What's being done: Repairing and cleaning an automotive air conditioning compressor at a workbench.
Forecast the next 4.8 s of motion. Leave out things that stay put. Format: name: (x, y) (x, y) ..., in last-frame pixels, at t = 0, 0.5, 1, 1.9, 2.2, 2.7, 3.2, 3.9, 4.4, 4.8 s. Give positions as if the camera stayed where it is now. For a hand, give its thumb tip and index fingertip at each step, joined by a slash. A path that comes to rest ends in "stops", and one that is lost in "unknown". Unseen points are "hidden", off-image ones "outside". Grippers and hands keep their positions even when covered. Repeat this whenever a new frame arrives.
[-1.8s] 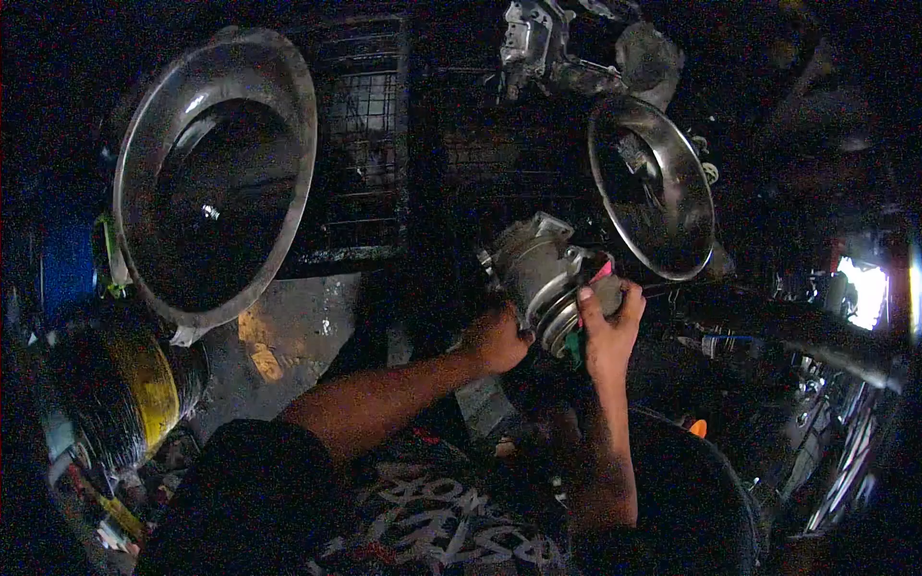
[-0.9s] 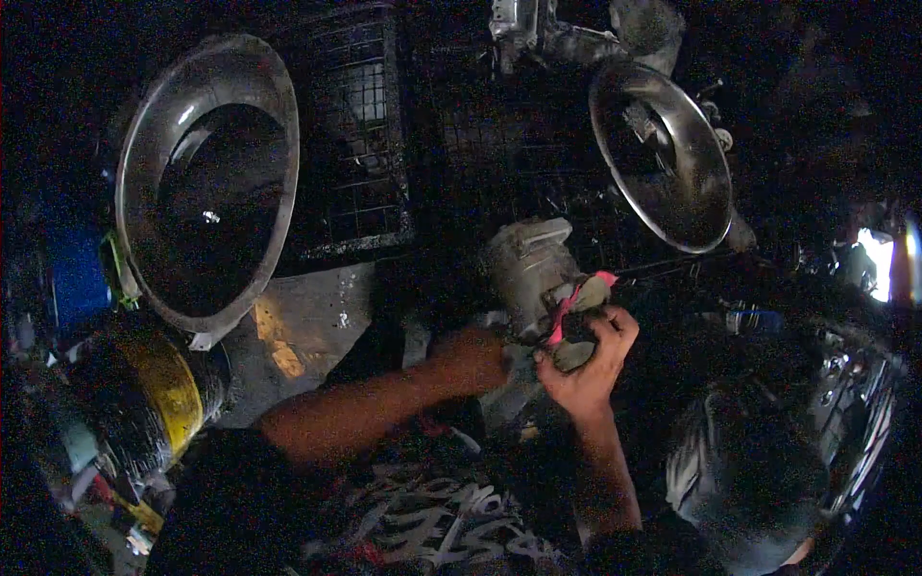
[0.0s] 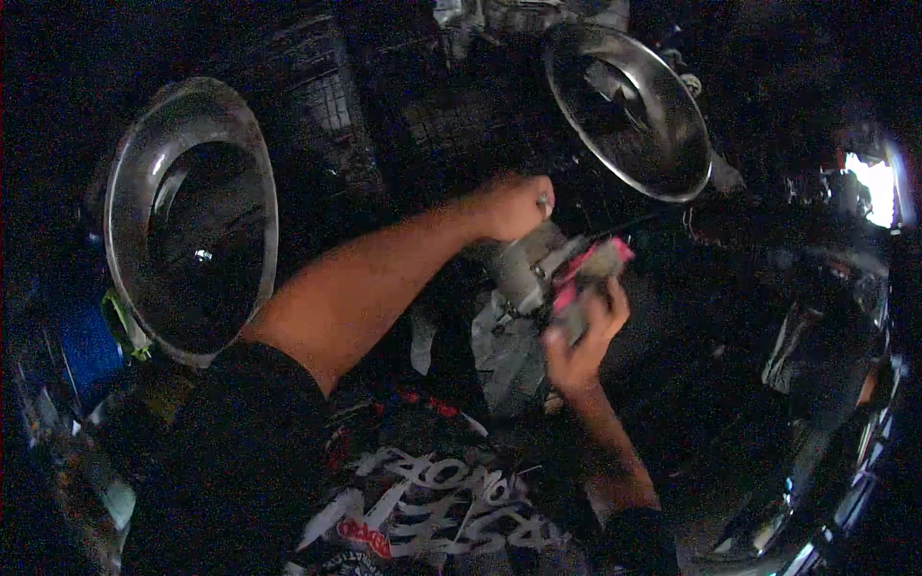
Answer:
silver AC compressor with pulley: (539, 268) (538, 269) (548, 277) (537, 263) (540, 262) (540, 260) (541, 255) (569, 258) stops
green, grey and pink rag: (588, 281) (579, 279) (644, 326) (563, 307) (565, 316) (565, 313) (561, 312) (584, 316) (596, 304) (586, 303)
left hand: (549, 211)/(547, 206) (546, 210)/(546, 208) (548, 205)/(547, 202) (539, 200)/(538, 198) (548, 200)/(547, 199) (547, 193)/(546, 194) (555, 198)/(554, 192) (588, 204)/(576, 186) (587, 196)/(572, 183) (588, 190)/(572, 176)
right hand: (580, 313)/(608, 281) (559, 315)/(602, 275) (670, 335)/(653, 292) (536, 330)/(587, 280) (597, 295)/(612, 272) (601, 291)/(611, 270) (561, 302)/(621, 267) (569, 314)/(637, 276) (637, 282)/(624, 268) (562, 311)/(616, 277)

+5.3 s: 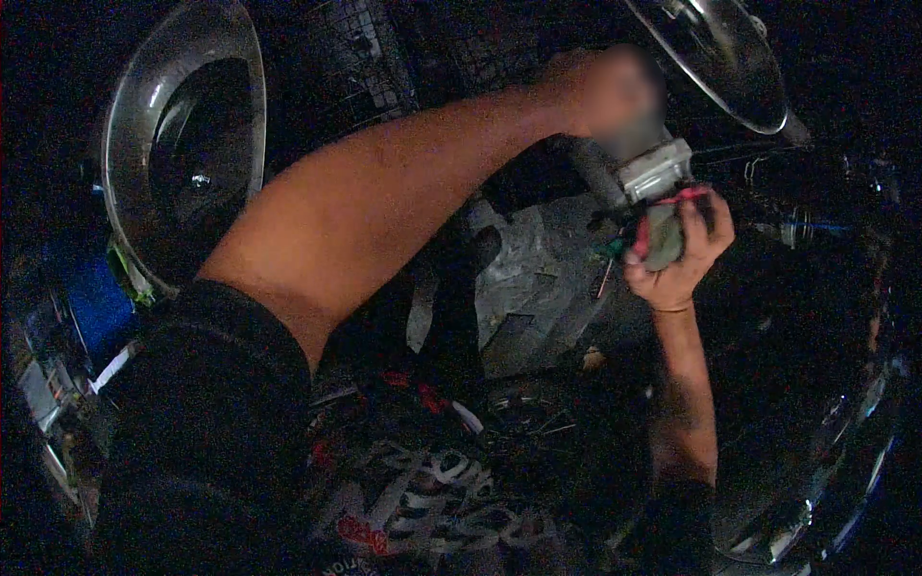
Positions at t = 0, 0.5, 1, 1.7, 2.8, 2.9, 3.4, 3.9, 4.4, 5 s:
silver AC compressor with pulley: (643, 167) (639, 165) (635, 162) (638, 167) (636, 166) (635, 148) (614, 142) (611, 182) (620, 185) (629, 191)
green, grey and pink rag: (660, 235) (657, 228) (648, 233) (660, 224) (649, 230) (661, 220) (639, 198) (646, 243) (659, 249) (652, 266)
left hand: (655, 99)/(634, 89) (654, 101)/(632, 87) (647, 100)/(628, 87) (646, 95)/(626, 84) (640, 94)/(624, 83) (654, 92)/(639, 77) (606, 80)/(603, 75) (608, 117)/(609, 103) (617, 127)/(613, 113) (636, 125)/(621, 111)
right hand: (614, 258)/(675, 201) (618, 253)/(694, 193) (615, 257)/(675, 194) (605, 245)/(690, 188) (655, 222)/(697, 185) (687, 212)/(695, 194) (610, 191)/(687, 181) (614, 234)/(675, 208) (609, 248)/(678, 215) (609, 254)/(676, 215)

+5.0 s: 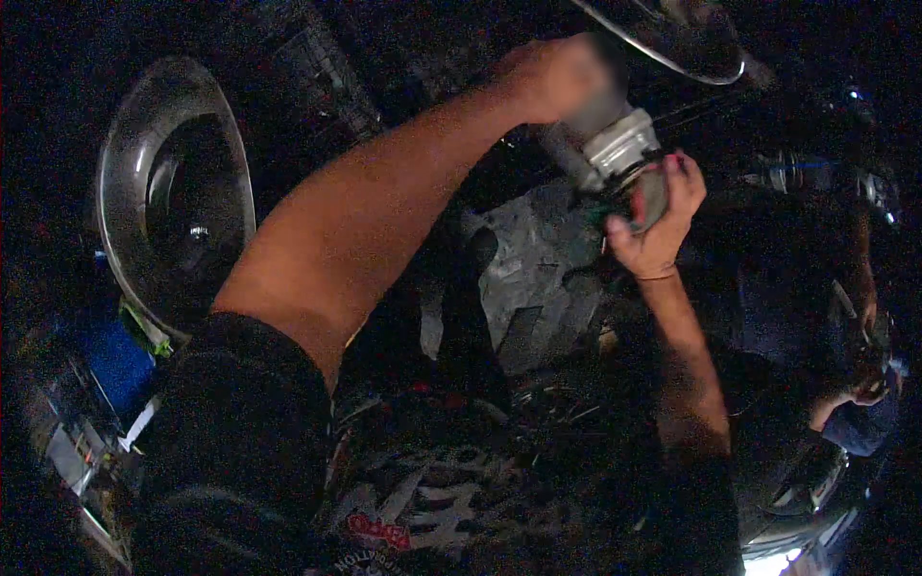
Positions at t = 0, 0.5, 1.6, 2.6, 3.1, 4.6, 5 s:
silver AC compressor with pulley: (608, 144) (597, 131) (622, 153) (512, 73) (533, 116) (563, 139) (580, 148)
green, grey and pink rag: (641, 199) (624, 202) (571, 379) outside outside stops
chrome ratchet wrench with socket: (852, 343) (852, 343) (852, 343) (852, 343) (852, 343) (849, 377) (835, 393)
left hand: (603, 80)/(586, 70) (611, 82)/(590, 67) (599, 96)/(622, 95) (529, 7)/(514, 1) (550, 53)/(529, 42) (571, 73)/(549, 58) (594, 81)/(572, 66)
right hand: (598, 210)/(659, 155) (596, 213)/(672, 148) (585, 379)/(593, 359) outside (727, 534)/(739, 535) (840, 331)/(853, 339) (828, 354)/(829, 366)

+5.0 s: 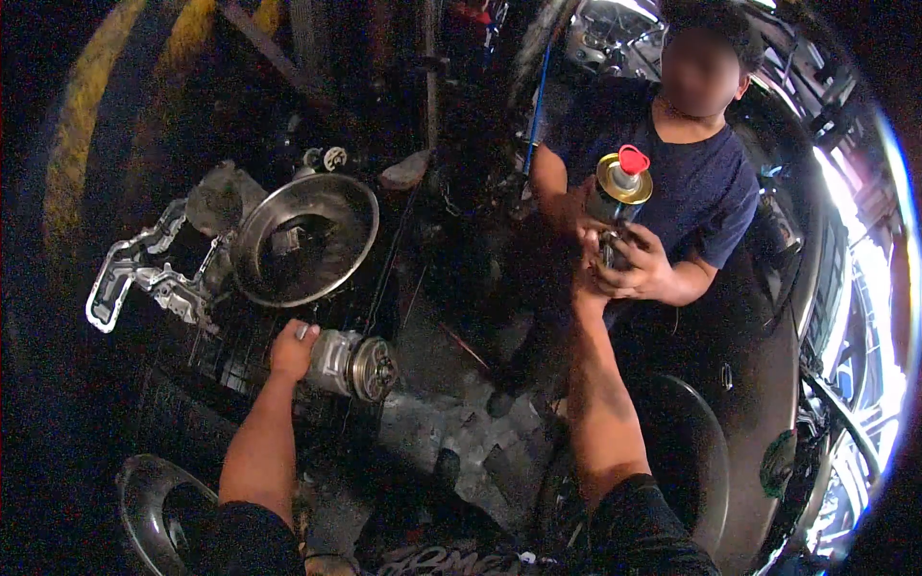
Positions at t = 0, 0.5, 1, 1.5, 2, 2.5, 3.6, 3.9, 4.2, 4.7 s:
chrome ratchet wrench with socket: (606, 248) (567, 271) (520, 412) (428, 384) (408, 369) (419, 403) (420, 378) (414, 373) (422, 355) (420, 378)
left hand: (316, 328)/(305, 329) (298, 331)/(287, 335) (304, 329)/(291, 331) (303, 328)/(290, 332) (305, 329)/(293, 330) (307, 329)/(293, 327) (305, 324)/(291, 327) (303, 327)/(288, 322) (311, 327)/(296, 323) (309, 324)/(295, 329)
right hand: (585, 238)/(603, 234) (594, 225)/(593, 222) (524, 420)/(515, 392) (413, 394)/(421, 379) (396, 376)/(396, 365) (394, 376)/(402, 368) (383, 382)/(393, 373) (387, 381)/(390, 376) (397, 370)/(399, 360) (392, 388)/(392, 377)

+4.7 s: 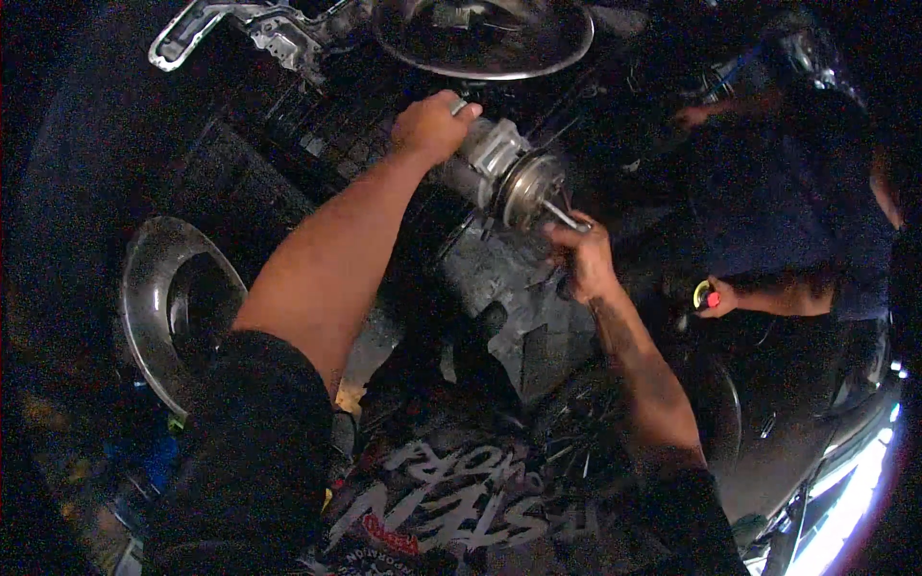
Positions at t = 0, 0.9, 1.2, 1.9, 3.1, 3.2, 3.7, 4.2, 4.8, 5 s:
chrome ratchet wrench with socket: (575, 235) (562, 247) (583, 224) (583, 221) (570, 237) (566, 227) (567, 227) (573, 221) stops
right hand: (546, 228)/(551, 216) (553, 236)/(547, 235) (558, 220)/(567, 217) (562, 223)/(568, 219) (567, 229)/(564, 214) (562, 231)/(561, 213) (558, 236)/(557, 217) (551, 230)/(552, 219) (563, 233)/(565, 213) (555, 227)/(557, 210)

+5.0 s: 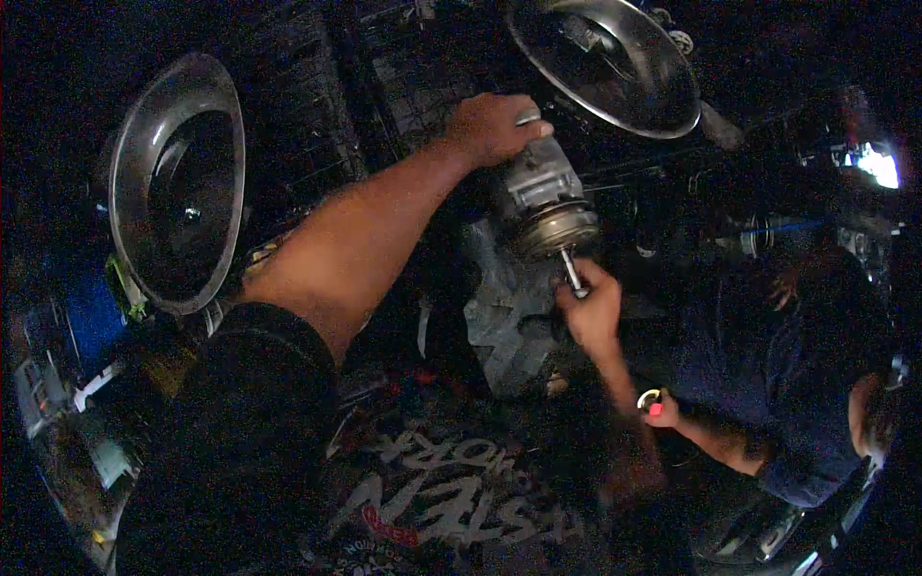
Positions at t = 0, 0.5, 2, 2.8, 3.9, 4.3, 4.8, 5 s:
chrome ratchet wrench with socket: (579, 285) (577, 292) (587, 287) (606, 280) (593, 290) (607, 286) (610, 280) (552, 309)
left hand: (549, 131)/(527, 115) (553, 132)/(531, 117) (562, 133)/(541, 119) (550, 132)/(532, 113) (559, 133)/(538, 115) (555, 133)/(535, 117) (553, 133)/(534, 115) (567, 140)/(550, 119)
right hand: (554, 284)/(566, 270) (556, 288)/(571, 267) (565, 280)/(577, 264) (579, 294)/(590, 260) (568, 279)/(584, 271) (563, 285)/(582, 274) (580, 285)/(588, 265) (560, 283)/(556, 285)

